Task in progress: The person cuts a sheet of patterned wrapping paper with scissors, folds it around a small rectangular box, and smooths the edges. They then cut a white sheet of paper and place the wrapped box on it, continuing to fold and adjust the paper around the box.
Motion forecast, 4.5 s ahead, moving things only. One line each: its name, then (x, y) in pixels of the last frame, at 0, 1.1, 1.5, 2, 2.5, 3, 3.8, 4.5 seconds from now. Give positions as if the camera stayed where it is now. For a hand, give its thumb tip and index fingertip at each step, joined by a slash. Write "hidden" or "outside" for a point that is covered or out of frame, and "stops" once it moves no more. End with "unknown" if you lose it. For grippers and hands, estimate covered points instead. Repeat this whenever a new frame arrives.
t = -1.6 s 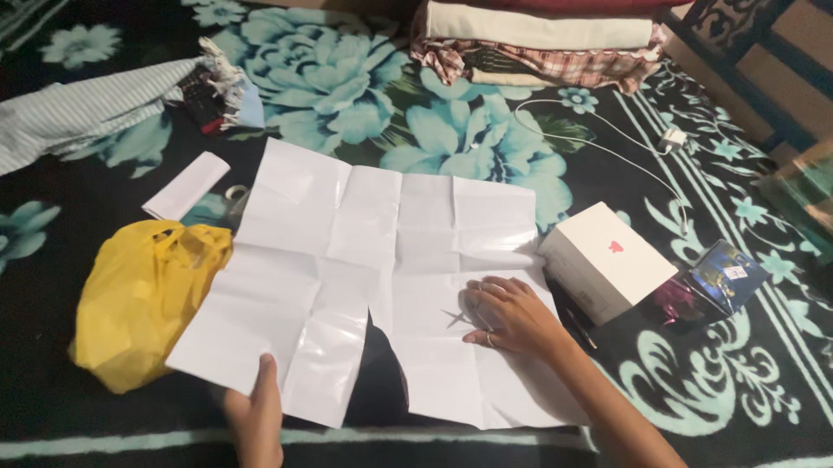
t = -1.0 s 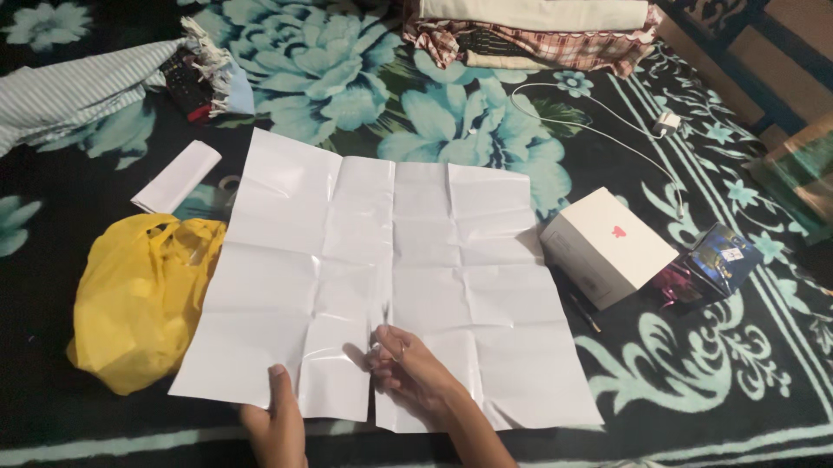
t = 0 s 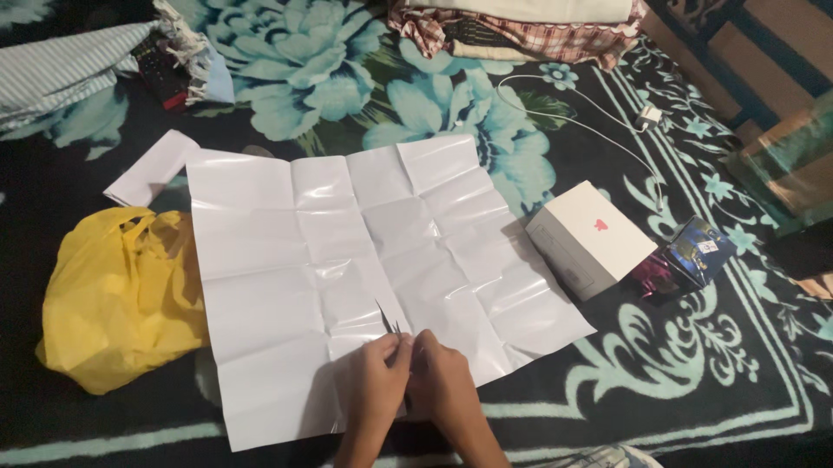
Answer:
small metal scissors: (397, 335) (401, 325) (382, 319) (375, 303) (377, 304) (377, 306) (370, 301) (364, 301)
large purple wrapping paper sheet with white back: (371, 276) (368, 262) (365, 258) (352, 256) (353, 255) (353, 251) (332, 246) (329, 256)
left hand: (410, 339)/(408, 340) (344, 370)/(349, 345) (344, 368)/(351, 341) (349, 378)/(360, 358) (355, 380)/(363, 360) (365, 384)/(372, 366) (399, 397)/(371, 339) (342, 300)/(330, 268)
right hand: (404, 356)/(420, 351) (406, 324)/(401, 341) (384, 314)/(378, 344) (379, 298)/(370, 328) (380, 300)/(380, 328) (378, 307)/(383, 328) (371, 306)/(385, 324) (359, 304)/(381, 320)

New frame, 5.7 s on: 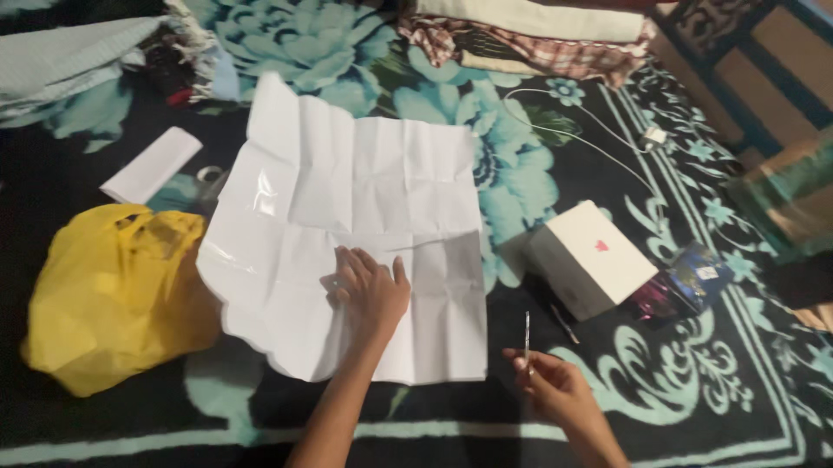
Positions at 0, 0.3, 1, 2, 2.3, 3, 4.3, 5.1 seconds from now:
small metal scissors: (527, 351) (471, 405) (424, 395) (422, 385) (421, 383) (416, 377) (415, 356) (426, 340)
large purple wrapping paper sheet with white back: (358, 234) (385, 224) (376, 233) (374, 233) (377, 233) (378, 231) stops
left hand: (397, 262)/(358, 248) (413, 350)/(394, 306) (395, 362)/(405, 345) (400, 362)/(409, 353) (400, 363)/(409, 352) (398, 363)/(409, 353) (392, 363)/(399, 356) (392, 356)/(402, 345)
right hand: (521, 364)/(509, 361) (472, 419)/(469, 417) (420, 394)/(429, 418) (418, 380)/(427, 402) (416, 382)/(425, 404) (410, 379)/(416, 398) (415, 356)/(415, 375) (433, 331)/(423, 354)

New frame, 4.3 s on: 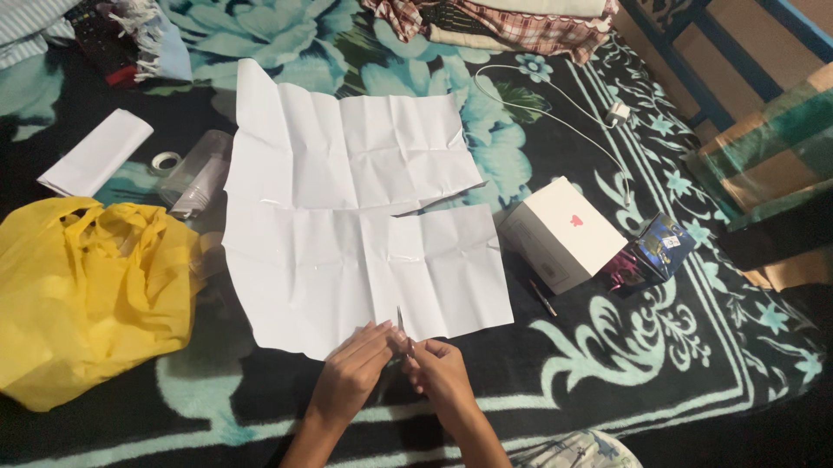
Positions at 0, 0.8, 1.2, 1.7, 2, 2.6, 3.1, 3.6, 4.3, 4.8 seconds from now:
small metal scissors: (406, 341) (418, 324) (404, 333) (404, 323) (397, 321) (399, 311) (396, 310) (396, 306) (395, 292) (395, 283)
left hand: (384, 350)/(391, 342) (383, 343)/(393, 331) (383, 339)/(390, 326) (371, 345)/(387, 325) (374, 341)/(384, 327) (384, 342)/(389, 330) (381, 342)/(388, 329) (381, 343)/(389, 332) stops
right hand: (406, 340)/(406, 359) (426, 315)/(415, 338) (414, 317)/(406, 350) (420, 299)/(401, 333) (408, 304)/(400, 340) (402, 311)/(402, 343) (396, 317)/(392, 345) (395, 311)/(402, 340) (395, 294)/(408, 327) (394, 286)/(406, 320)

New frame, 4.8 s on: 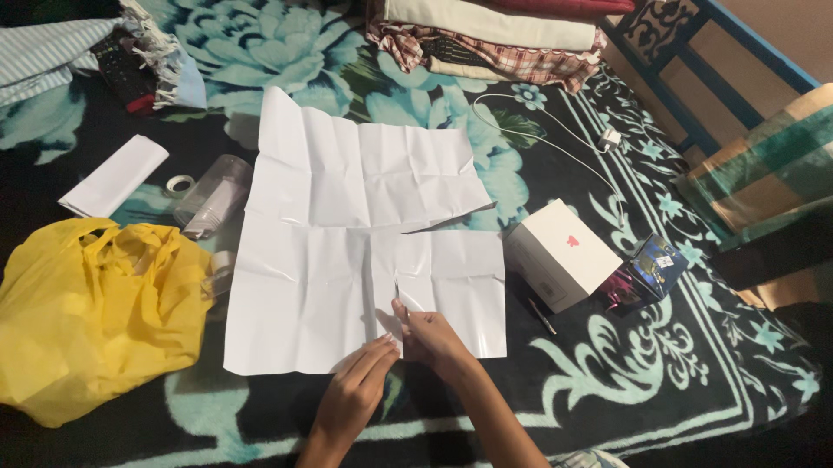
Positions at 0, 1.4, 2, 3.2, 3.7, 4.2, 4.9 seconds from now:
small metal scissors: (398, 299) (397, 287) (397, 279) (398, 270) (397, 269) (396, 260) (398, 255)
right hand: (398, 302)/(409, 335) (391, 291)/(414, 320) (391, 283)/(414, 313) (387, 274)/(414, 302) (384, 275)/(403, 303) (383, 267)/(401, 297) (384, 258)/(412, 285)

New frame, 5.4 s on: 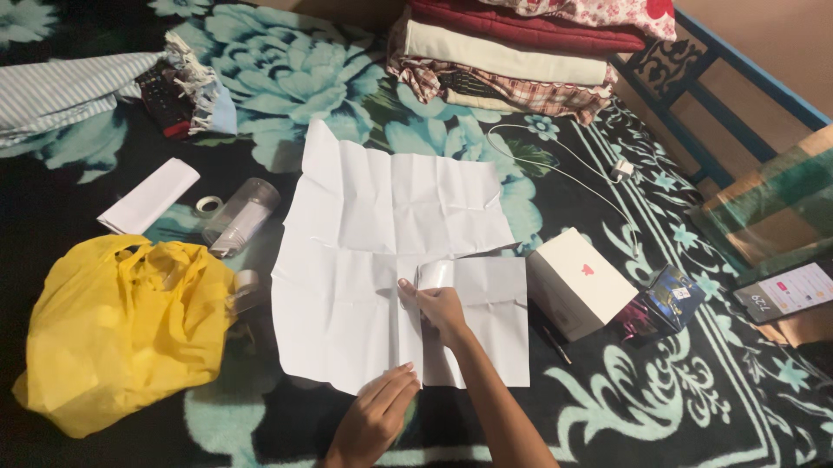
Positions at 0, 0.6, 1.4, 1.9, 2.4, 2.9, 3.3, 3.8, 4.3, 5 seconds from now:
small metal scissors: (416, 278) (420, 298) (423, 391) (449, 322) (429, 303) (430, 306) (426, 302) (426, 302) (426, 305) (482, 318)
large purple wrapping paper sheet with white back: (393, 254) (397, 254) (391, 268) (381, 273) (373, 271) (375, 269) (377, 268) (372, 269) (372, 269) (376, 257)
left hand: (408, 395)/(413, 383) (402, 393)/(410, 381) (405, 375)/(390, 343) (387, 415)/(385, 360) (390, 412)/(385, 362) (391, 412)/(385, 364) (393, 410)/(385, 365) (390, 410)/(385, 363) (391, 411)/(385, 363) (399, 422)/(392, 362)
right hand: (403, 283)/(419, 314) (404, 292)/(421, 320) (409, 402)/(408, 399) (442, 340)/(463, 340) (440, 318)/(449, 317) (428, 315)/(449, 315) (426, 311)/(444, 309) (424, 313)/(446, 306) (426, 317)/(449, 305) (479, 330)/(487, 318)

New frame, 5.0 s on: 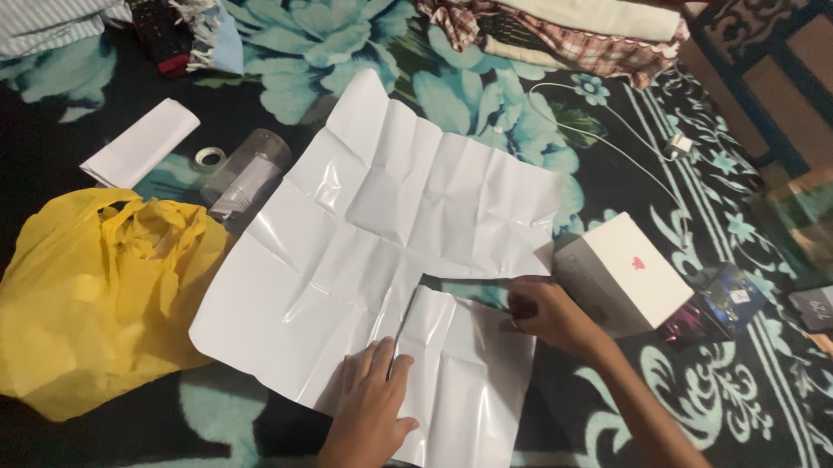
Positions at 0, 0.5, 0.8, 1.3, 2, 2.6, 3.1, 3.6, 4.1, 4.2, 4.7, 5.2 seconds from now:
small metal scissors: (510, 309) (564, 363) (575, 359) stops
large purple wrapping paper sheet with white back: (384, 247) (384, 247) (384, 247) (384, 247) (451, 251) (696, 282) stops
small purple wrapping paper piece: (458, 377) (467, 404) (461, 391) (469, 390) (489, 355) (499, 358) (498, 357) (497, 353) (513, 383) (508, 383) (513, 389) (526, 425)
left hand: (416, 424)/(411, 357) (416, 381)/(420, 367) (396, 366)/(405, 357) (396, 392)/(433, 370) (422, 341)/(414, 331) (465, 382)/(471, 345) (467, 383)/(465, 339) (485, 397)/(506, 364) (481, 375)/(473, 339) (471, 371)/(461, 340) (479, 372)/(484, 368) (479, 383)/(497, 383)
right hand: (509, 326)/(519, 313) (568, 376)/(564, 359) (534, 437)/(515, 400) (533, 438)/(509, 407) (530, 395)/(546, 397) (529, 396)/(541, 366) (508, 406)/(538, 369) (516, 413)/(544, 376) (551, 396)/(548, 367) (551, 401)/(547, 376) (540, 399)/(536, 387) (551, 415)/(547, 410)

